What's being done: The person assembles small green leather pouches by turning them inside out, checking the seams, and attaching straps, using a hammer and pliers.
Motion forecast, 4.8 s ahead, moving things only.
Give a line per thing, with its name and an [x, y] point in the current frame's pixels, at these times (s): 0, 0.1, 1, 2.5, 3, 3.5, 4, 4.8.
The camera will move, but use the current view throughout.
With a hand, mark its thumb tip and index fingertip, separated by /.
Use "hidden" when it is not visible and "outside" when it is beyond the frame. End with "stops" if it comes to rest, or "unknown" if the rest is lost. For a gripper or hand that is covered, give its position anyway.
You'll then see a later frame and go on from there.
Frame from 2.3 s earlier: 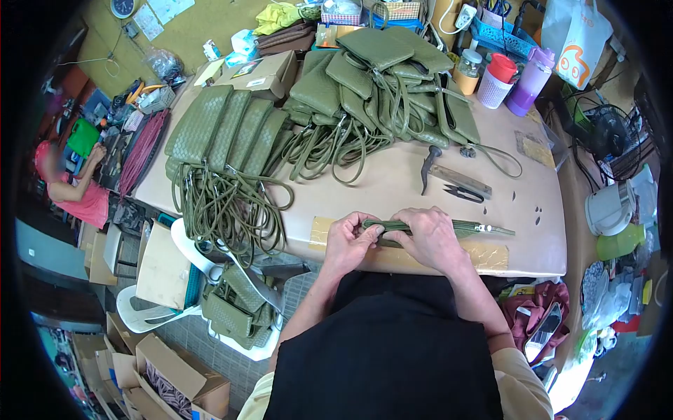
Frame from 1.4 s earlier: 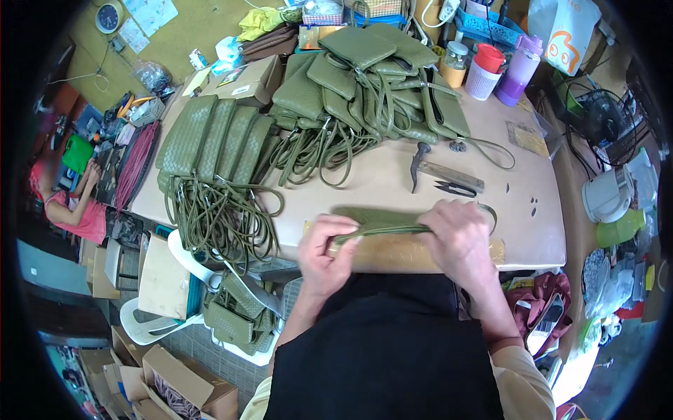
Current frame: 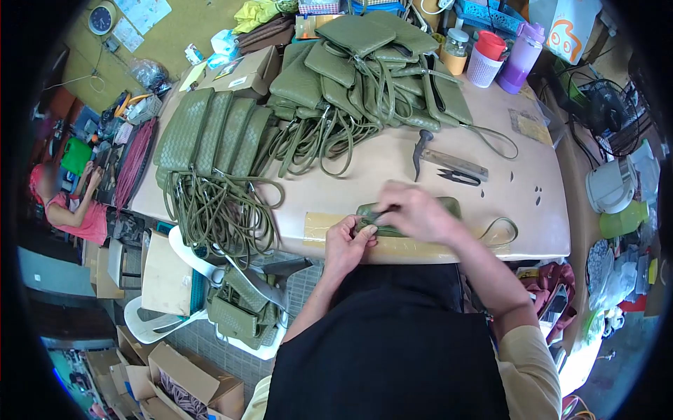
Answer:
small dark rubbing tool: [391, 209] [393, 209] [405, 210] [411, 202] [421, 211] [429, 218] [425, 210] [399, 201]
left hand: [372, 227]/[371, 224] [371, 229]/[370, 224] [370, 226]/[371, 220] [371, 228]/[370, 221] [381, 226]/[376, 222] [393, 245]/[399, 227] [388, 256]/[390, 225] [387, 264]/[387, 231]
right hand: [387, 219]/[390, 212] [377, 227]/[377, 220] [395, 215]/[390, 211] [393, 215]/[399, 210] [440, 212]/[439, 204] [414, 233]/[422, 222] [415, 219]/[411, 208] [397, 212]/[396, 203]

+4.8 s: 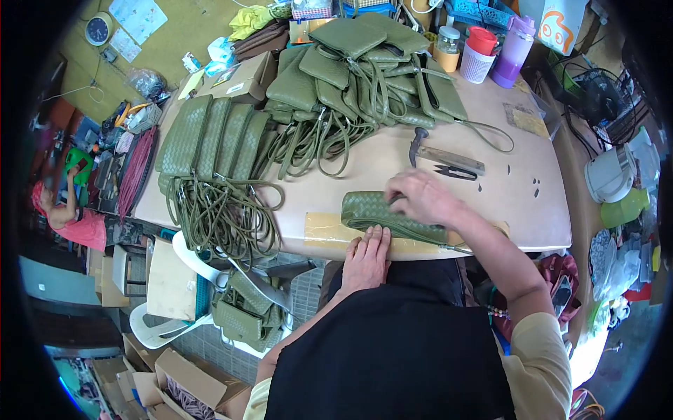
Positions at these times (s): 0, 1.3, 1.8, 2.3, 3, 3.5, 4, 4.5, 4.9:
green woven leather pouch with wrist strap: [394, 217] [397, 214] [391, 172] [405, 205] [412, 208] stops
small dark rubbing tool: [395, 197] hidden [539, 182] [486, 190] [418, 200] [398, 198] hidden hidden hidden
left hand: [387, 261]/[386, 228] [389, 264]/[405, 228] [383, 174]/[368, 146] [348, 275]/[348, 277] [378, 223]/[376, 214] stops
right hand: [395, 209]/[394, 200] [466, 206]/[468, 199] [531, 183]/[535, 170] [405, 240]/[403, 215] [409, 210]/[404, 200] [387, 212]/[388, 205] [386, 214]/[388, 207] [378, 218]/[382, 212] [381, 212]/[387, 207]

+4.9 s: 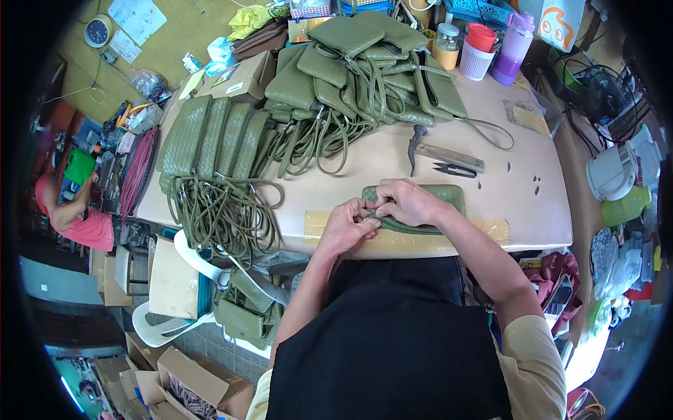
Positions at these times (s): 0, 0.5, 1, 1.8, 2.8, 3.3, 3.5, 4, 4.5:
green woven leather pouch with wrist strap: [414, 209] [414, 207] [414, 208] [415, 206] [399, 210] [402, 213] stops
left hand: [378, 221]/[374, 210] [374, 219]/[377, 214] [372, 214]/[378, 210] [388, 217]/[379, 220] [405, 253]/[414, 229] [404, 251]/[407, 228] [403, 252]/[406, 233] [403, 252]/[406, 237] [396, 252]/[393, 231]
right hand: [380, 210]/[385, 205] [393, 228]/[398, 219] [426, 210]/[432, 204] [400, 232]/[398, 226] [423, 241]/[425, 222] [429, 235]/[430, 231] [444, 227]/[449, 222] [421, 229]/[422, 222] [427, 222]/[426, 216]

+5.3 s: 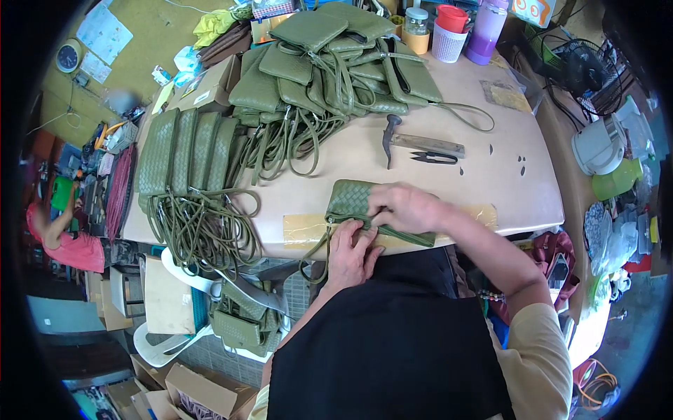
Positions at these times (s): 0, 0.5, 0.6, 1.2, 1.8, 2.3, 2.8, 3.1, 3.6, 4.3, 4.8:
left hand: [379, 250]/[372, 226] [371, 250]/[365, 225] [371, 250]/[364, 226] [371, 252]/[364, 226] [370, 252]/[364, 225] [373, 251]/[367, 225] [376, 254]/[384, 224] [393, 255]/[396, 228] [389, 257]/[395, 230] [402, 232]/[395, 229] [400, 233]/[395, 229]
right hand: [383, 228]/[390, 220] [383, 207]/[385, 203] [369, 221]/[371, 217] [353, 217]/[354, 211] [343, 218]/[342, 211] [375, 205]/[377, 197] [394, 227]/[398, 221] [409, 227]/[412, 223] [444, 228]/[445, 221] [437, 233]/[439, 223] [437, 236]/[440, 227]

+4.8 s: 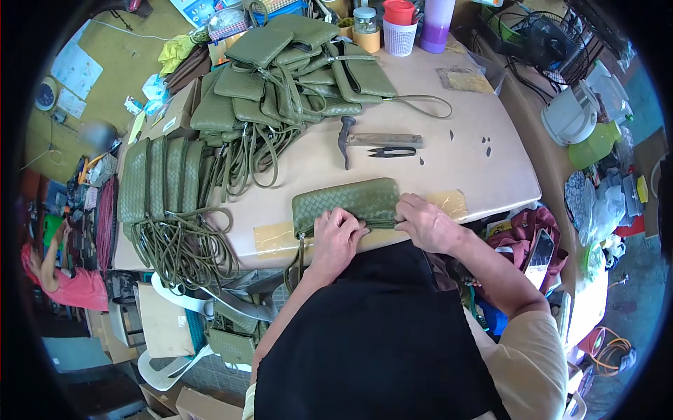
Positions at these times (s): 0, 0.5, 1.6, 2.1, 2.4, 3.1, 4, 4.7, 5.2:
left hand: [365, 231]/[359, 228] [366, 231]/[358, 229] [320, 229]/[310, 230] [324, 230]/[337, 207] [385, 222]/[400, 214] [307, 233]/[305, 220] [306, 229]/[306, 222] [307, 227]/[308, 225] [318, 226]/[314, 226]
right hand: [401, 229]/[402, 219] [419, 217]/[421, 208] [384, 218]/[386, 211] [426, 188]/[427, 184] [447, 181]/[439, 180] [364, 222]/[365, 206] [304, 225]/[300, 217] [317, 222]/[315, 215] [347, 219]/[347, 211]

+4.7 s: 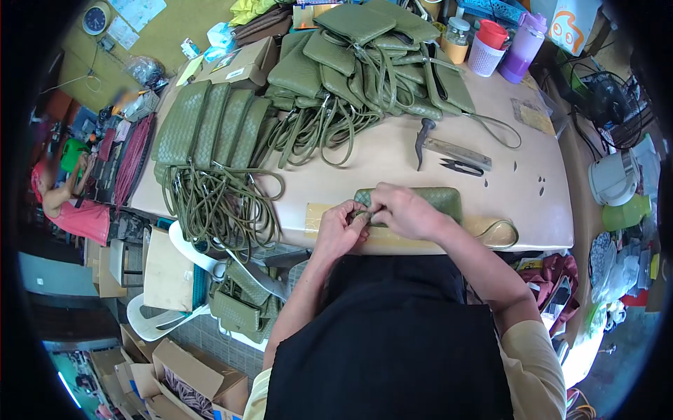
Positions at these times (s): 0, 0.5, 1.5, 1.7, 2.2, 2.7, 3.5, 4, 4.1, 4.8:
green woven leather pouch with wrist strap: [408, 211] [409, 211] [411, 211] [413, 210] [414, 208] [411, 208] [413, 216] [395, 242] [384, 224] [414, 221]
small dark rubbing tool: hidden hidden hidden [461, 216] [458, 221] [466, 181] [471, 131] stops
left hand: [367, 217]/[368, 215] [381, 219]/[376, 217] [393, 218]/[388, 215] [420, 222]/[416, 217] [427, 223]/[417, 220] [425, 222]/[414, 219] [359, 195]/[354, 195] [343, 201]/[345, 206] [330, 177]/[335, 185] [432, 242]/[433, 189]
right hand: [381, 215]/[383, 208] [416, 220]/[419, 213] [454, 224]/[459, 218] [451, 221]/[456, 214] [452, 225]/[455, 217] [451, 244]/[455, 242] [456, 186]/[465, 187] [421, 227]/[428, 229] [449, 186]/[454, 185] [460, 163]/[460, 158]

